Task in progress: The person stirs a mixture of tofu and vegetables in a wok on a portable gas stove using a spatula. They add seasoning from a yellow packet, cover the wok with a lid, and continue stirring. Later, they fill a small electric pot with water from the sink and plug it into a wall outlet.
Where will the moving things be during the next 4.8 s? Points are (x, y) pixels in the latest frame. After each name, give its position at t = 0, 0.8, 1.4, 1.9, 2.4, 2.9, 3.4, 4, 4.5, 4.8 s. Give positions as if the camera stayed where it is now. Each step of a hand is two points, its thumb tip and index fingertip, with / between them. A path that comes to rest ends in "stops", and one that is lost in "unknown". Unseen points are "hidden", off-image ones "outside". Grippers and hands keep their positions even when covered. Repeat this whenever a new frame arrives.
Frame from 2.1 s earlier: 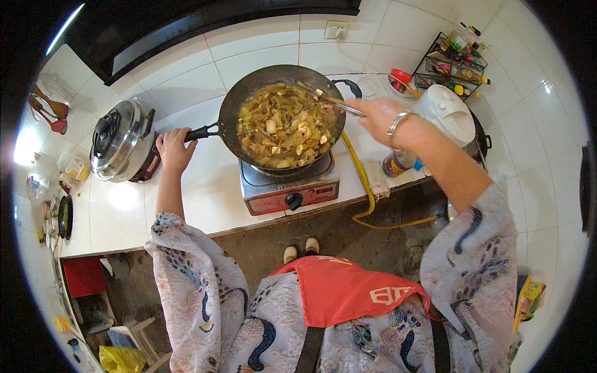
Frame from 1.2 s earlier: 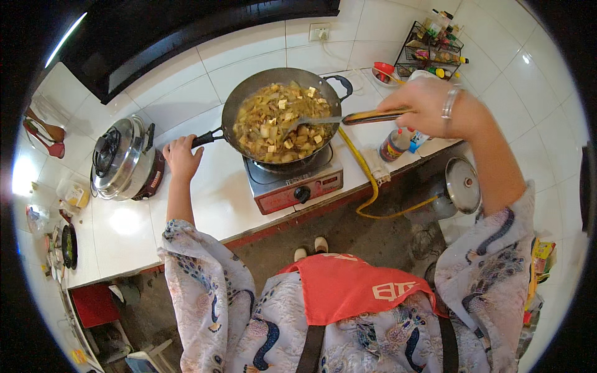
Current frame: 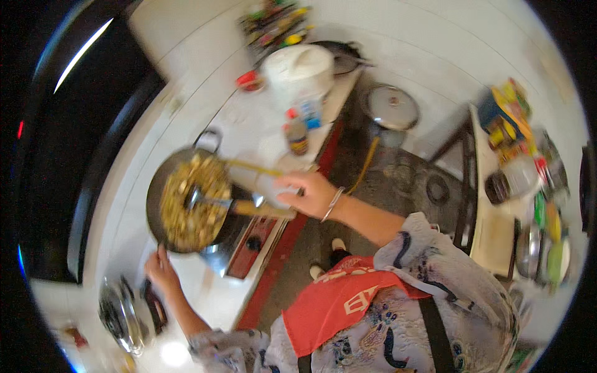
metal spatula with wooden handle: (233, 206) (233, 206) (233, 206) (233, 206) (233, 206) (237, 193) (183, 243) (188, 236) (185, 243) (194, 230)
yellow and red seasoning packet: (508, 96) (508, 96) (500, 84) (462, 42) (352, 27) (185, 106) (191, 117) (197, 116) (169, 131) (190, 115)
left hand: (161, 249)/(161, 256) (326, 186)/(323, 160) (445, 103)/(451, 91) (433, 79)/(418, 50) (357, 96)/(334, 83) (272, 193)/(273, 188) (236, 265)/(218, 252) (231, 255)/(220, 245) (231, 257)/(220, 249) (240, 243)/(230, 236)
right hand: (279, 201)/(276, 186) (427, 124)/(429, 115) (496, 94)/(502, 97) (469, 49)/(464, 47) (350, 24)/(335, 33) (210, 73)/(221, 72) (211, 81)/(223, 78) (216, 84)/(230, 82) (191, 98)/(203, 96) (212, 89)/(224, 89)

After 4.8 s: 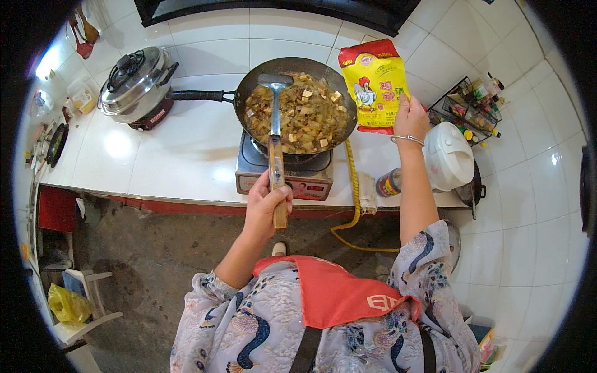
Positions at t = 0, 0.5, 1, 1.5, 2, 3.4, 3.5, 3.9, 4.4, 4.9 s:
metal spatula with wooden handle: (275, 139) (300, 147) (143, 87) stops
yellow and red seasoning packet: (375, 87) (401, 92) (379, 124) (451, 201) (476, 301) (503, 331) stops
round steel wok lid: (452, 245) (452, 245) (452, 245) (452, 245) (452, 245) (414, 202) (414, 205) (449, 226) (523, 108) (436, 22)
left hand: (287, 188)/(285, 174) (299, 175)/(302, 168) (340, 177)/(315, 124) (422, 179)/(428, 178) (496, 280)/(490, 279) (418, 204)/(424, 201) (417, 205)/(422, 201) (458, 218)/(460, 211) (463, 17)/(468, 9) outside
right hand: (401, 94)/(403, 104) (422, 114)/(416, 113) (411, 147)/(400, 142) (465, 244)/(451, 248) (483, 333)/(477, 328) (477, 309)/(481, 309) (475, 308)/(479, 308) (458, 292)/(458, 291) (432, 206)/(430, 205) (405, 212)/(408, 212)

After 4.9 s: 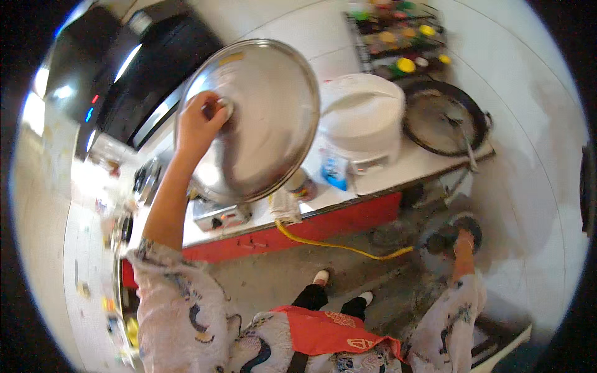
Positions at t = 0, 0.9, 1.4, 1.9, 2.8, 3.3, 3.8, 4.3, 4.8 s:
metal spatula with wooden handle: (187, 199) (187, 199) (187, 199) (187, 199) (187, 199) (187, 199) (184, 164) (206, 129) (173, 164)
round steel wok lid: (247, 121) (150, 178) (149, 208) (161, 223) (178, 231) (189, 229) stops
black stove knob: hidden (216, 224) (216, 224) (217, 224) (239, 223) (210, 224) stops
left hand: (222, 109)/(215, 99) (133, 177)/(128, 174) (135, 206)/(133, 203) (154, 224)/(153, 222) (174, 227)/(173, 226) (186, 226)/(185, 223) (164, 191)/(158, 179) (171, 188)/(169, 183) (171, 189)/(169, 183)
right hand: (457, 238)/(462, 236) (462, 238)/(474, 229) (405, 233)/(411, 224) (221, 233)/(222, 224) (230, 227)/(243, 222) (200, 211)/(206, 214) (201, 167)/(200, 155) (215, 111)/(224, 114) (188, 158)/(189, 150)

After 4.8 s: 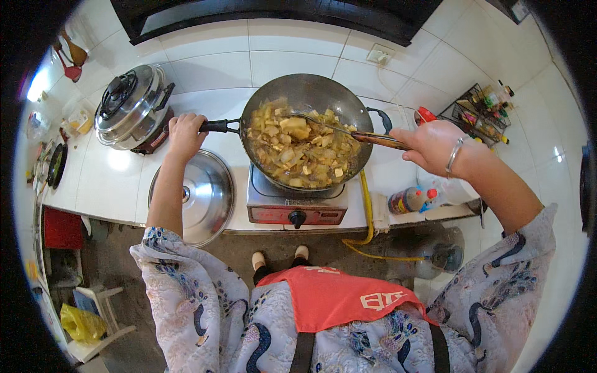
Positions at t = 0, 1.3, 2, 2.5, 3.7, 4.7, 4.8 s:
black wok with long handle: (306, 132) (307, 129) (310, 133) (309, 132) (309, 134) (316, 130) (319, 130)
metal spatula with wooden handle: (353, 134) (372, 152) (363, 120) (367, 136) (351, 149) (327, 93) (355, 94)
left hand: (204, 133)/(204, 122) (204, 128)/(200, 125) (205, 135)/(202, 131) (207, 133)/(204, 128) (208, 134)/(206, 132) (215, 131)/(214, 125) (218, 129)/(216, 125)
right hand: (412, 158)/(399, 138) (440, 166)/(427, 150) (395, 130)/(413, 139) (429, 152)/(440, 138) (369, 171)/(376, 181) (374, 78)/(376, 66) (398, 76)/(403, 62)

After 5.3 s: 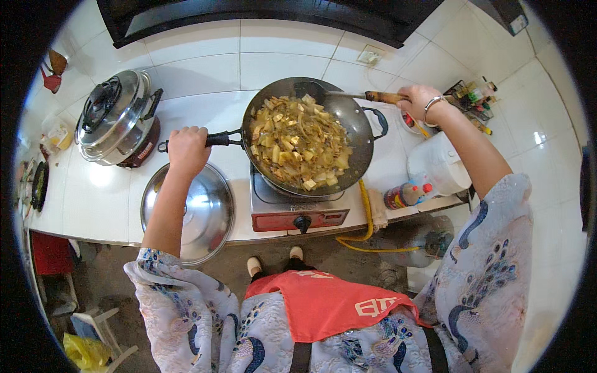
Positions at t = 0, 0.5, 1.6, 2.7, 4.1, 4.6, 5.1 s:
metal spatula with wooden handle: (365, 96) (327, 114) (342, 194) (385, 163) (397, 118) (330, 101) (384, 164)
left hand: (204, 142)/(201, 142) (200, 148)/(197, 144) (219, 142)/(211, 135) (205, 144)/(197, 139) (209, 143)/(204, 136) (207, 142)/(202, 138) (202, 148)/(201, 132)
right hand: (400, 104)/(400, 98) (375, 96)/(361, 90) (377, 226)/(373, 215) (440, 166)/(435, 158) (437, 133)/(441, 127) (382, 99)/(369, 95) (455, 177)/(436, 161)

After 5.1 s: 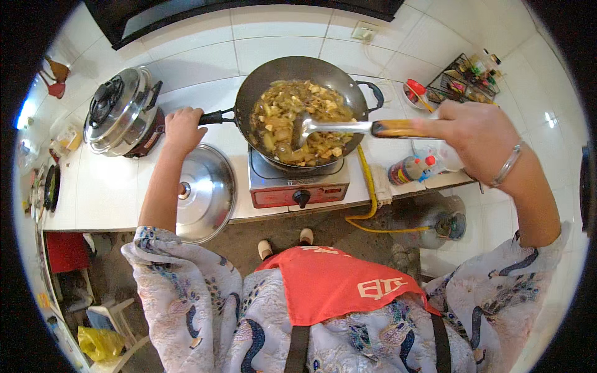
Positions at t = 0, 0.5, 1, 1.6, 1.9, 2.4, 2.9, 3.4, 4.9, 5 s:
metal spatula with wooden handle: (371, 128) (348, 188) (336, 124) (371, 137) (353, 112) (383, 77) (360, 103) (355, 141) (344, 114) (367, 119)
left hand: (202, 130)/(200, 115) (214, 125)/(205, 120) (211, 125)/(202, 121) (216, 124)/(206, 121) (208, 127)/(199, 123) (203, 128)/(196, 123) (202, 127)/(197, 123) (205, 126)/(200, 121) (200, 127)/(198, 115) (199, 128)/(197, 117)
right hand: (452, 139)/(429, 122) (414, 217)/(404, 203) (390, 137)/(377, 125) (424, 147)/(411, 133) (407, 118)/(395, 104) (413, 53)/(428, 59) (393, 121)/(409, 123) (424, 167)/(424, 163) (414, 119)/(389, 109) (439, 121)/(413, 111)

